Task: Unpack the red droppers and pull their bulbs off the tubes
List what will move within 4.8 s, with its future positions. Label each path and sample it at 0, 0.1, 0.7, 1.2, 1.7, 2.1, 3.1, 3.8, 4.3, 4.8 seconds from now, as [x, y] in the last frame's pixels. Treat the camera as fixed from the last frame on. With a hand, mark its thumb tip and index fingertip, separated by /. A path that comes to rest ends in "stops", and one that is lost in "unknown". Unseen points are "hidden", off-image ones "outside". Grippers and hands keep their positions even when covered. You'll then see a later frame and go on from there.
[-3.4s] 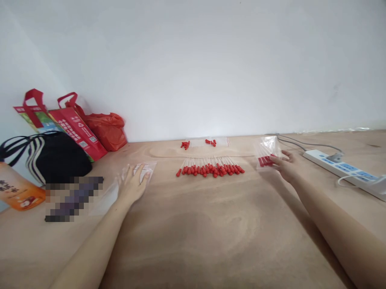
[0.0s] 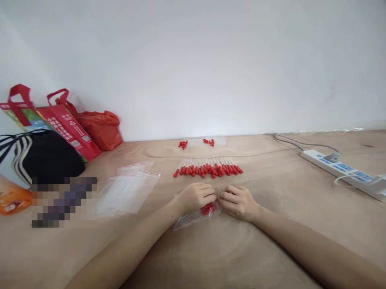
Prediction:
clear zip bag: [197, 211] [197, 211] [196, 212] [202, 205] [202, 204] [202, 204] [202, 202] [201, 201] [200, 204] [200, 204]
small bunch of red droppers: hidden hidden hidden hidden hidden [206, 208] [214, 202] [233, 189] [214, 155] [196, 163]
left hand: [215, 199]/[214, 202] [216, 199]/[213, 203] [215, 202]/[212, 205] [205, 212]/[209, 193] [202, 214]/[207, 195] [201, 215]/[205, 194] [202, 213]/[206, 195] [201, 213]/[206, 193] [187, 185]/[186, 173] [185, 181]/[184, 169]
right hand: [220, 201]/[221, 204] [220, 201]/[222, 205] [217, 214]/[210, 206] [225, 208]/[220, 207] [217, 205]/[212, 201] [219, 212]/[210, 198] [219, 212]/[217, 202] [237, 186]/[236, 182] [217, 158]/[215, 154] [198, 168]/[192, 163]

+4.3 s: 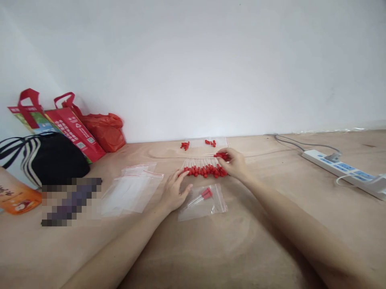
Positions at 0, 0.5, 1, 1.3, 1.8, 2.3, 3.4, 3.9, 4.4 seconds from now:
small bunch of red droppers: [217, 156] [198, 163] hidden hidden hidden hidden hidden hidden hidden
small bunch of red droppers: [202, 197] [202, 197] [202, 197] [202, 197] [202, 197] [202, 197] [232, 189] [238, 169] [220, 162]
left hand: [190, 185]/[189, 173] [188, 181]/[186, 170] [187, 180]/[186, 170] [201, 200]/[204, 189] [205, 206]/[206, 192] [205, 207]/[207, 193] [203, 208]/[206, 192] [208, 208]/[214, 196] [193, 192]/[192, 188]
right hand: [219, 159]/[217, 155] [200, 168]/[195, 164] [201, 173]/[203, 166] [225, 191]/[226, 194] [215, 203]/[211, 189] [212, 206]/[213, 195] [236, 194]/[236, 187] [246, 165]/[244, 163] [222, 163]/[215, 160]

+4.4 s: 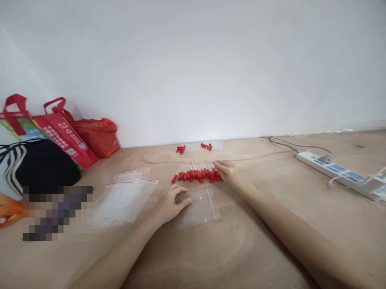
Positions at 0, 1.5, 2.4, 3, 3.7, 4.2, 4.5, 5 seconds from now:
clear zip bag: [195, 208] [119, 199] stops
red dropper bulb: hidden hidden hidden hidden hidden hidden [185, 172] [201, 193]
left hand: [189, 199]/[188, 194] [136, 201]/[143, 192] [184, 209]/[188, 196] [205, 184]/[196, 166] [203, 178]/[195, 164] [199, 172]/[200, 170] [187, 174]/[188, 168] [194, 196]/[202, 194]
right hand: [218, 168]/[211, 164] [234, 192]/[230, 188] [229, 209]/[220, 197] [212, 186]/[217, 163] [211, 176]/[218, 161] [216, 193]/[214, 187] [217, 192]/[214, 186] [210, 197]/[206, 188]

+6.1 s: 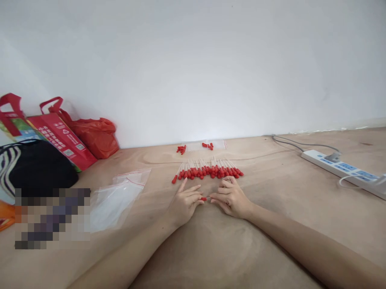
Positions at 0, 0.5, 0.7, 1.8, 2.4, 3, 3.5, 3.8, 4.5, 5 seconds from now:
red dropper bulb: [203, 199] [203, 199] [201, 200] [187, 192] stops
clear dropper tube: [210, 198] [211, 199] [211, 199] [216, 189] stops
red dropper bulb: [174, 180] [174, 180] [174, 180] [177, 177] [165, 172] [202, 200] [203, 200] [204, 201] [205, 205] [184, 189]
clear dropper tube: [179, 170] [179, 170] [179, 170] [181, 168] [169, 159] [214, 200] [213, 200] [213, 201] [214, 205] [221, 193]
left hand: [202, 201]/[204, 203] [201, 201]/[205, 204] [199, 199]/[203, 201] [186, 188]/[184, 184] [166, 176]/[165, 177] [198, 202]/[200, 201] [205, 204]/[207, 195] [205, 200]/[207, 199] [203, 204]/[205, 209] [186, 192]/[189, 194]
right hand: [212, 201]/[210, 200] [212, 201]/[209, 201] [214, 200]/[212, 199] [216, 193]/[216, 194] [228, 184]/[225, 181] [216, 201]/[213, 197] [215, 202]/[211, 197] [214, 205]/[209, 198] [217, 205]/[215, 205] [225, 196]/[222, 195]

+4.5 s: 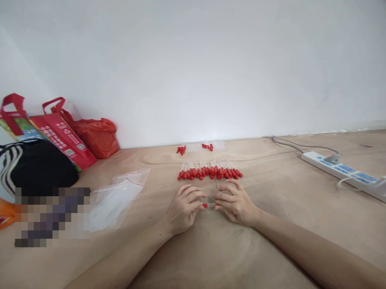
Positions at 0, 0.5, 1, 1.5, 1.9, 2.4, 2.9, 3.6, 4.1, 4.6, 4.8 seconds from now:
red dropper bulb: [204, 206] [183, 189] [176, 187] [180, 191] [182, 190] [182, 191] [182, 191] [182, 191] [182, 191] hidden hidden
clear dropper tube: [213, 206] [220, 193] [229, 186] [221, 187] [218, 188] stops
red-bulbed dropper: hidden hidden hidden hidden hidden [180, 175] [180, 175] [205, 197] [209, 201] [208, 206] [208, 207]
left hand: [202, 205]/[204, 209] [185, 192]/[188, 194] [178, 187]/[176, 189] [181, 186]/[179, 188] [181, 186]/[180, 189] [181, 186]/[180, 189] [187, 178]/[185, 176] [194, 201]/[198, 200] [204, 209]/[208, 198] [204, 207]/[207, 207] [203, 208]/[206, 209]
right hand: [216, 205]/[214, 205] [224, 197]/[221, 196] [233, 188]/[229, 187] [220, 195]/[218, 189] [220, 189]/[215, 181] [208, 195]/[212, 191] [222, 188]/[222, 185] [223, 206]/[219, 185] [218, 202]/[216, 201] [216, 206]/[217, 207] [217, 207]/[217, 207]

